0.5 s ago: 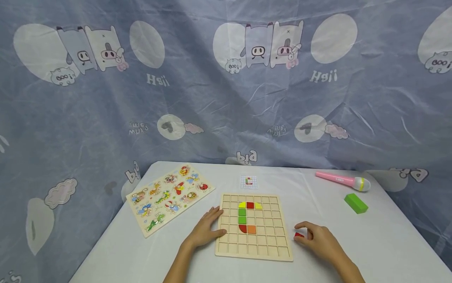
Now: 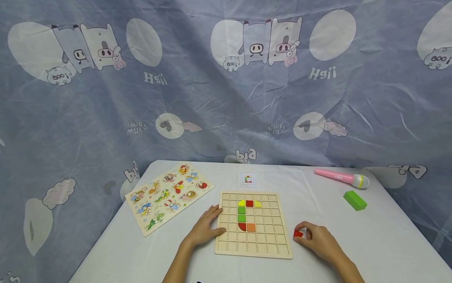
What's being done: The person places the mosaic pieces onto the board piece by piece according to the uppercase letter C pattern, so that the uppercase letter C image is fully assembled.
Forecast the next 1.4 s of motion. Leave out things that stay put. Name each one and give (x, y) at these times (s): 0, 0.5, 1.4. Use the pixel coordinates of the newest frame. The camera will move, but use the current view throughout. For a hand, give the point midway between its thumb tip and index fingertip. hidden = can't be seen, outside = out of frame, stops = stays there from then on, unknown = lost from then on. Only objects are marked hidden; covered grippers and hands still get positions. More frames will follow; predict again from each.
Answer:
red quarter-circle mosaic piece: (298, 233) (295, 223) hidden
right hand: (299, 235) (297, 226) unknown

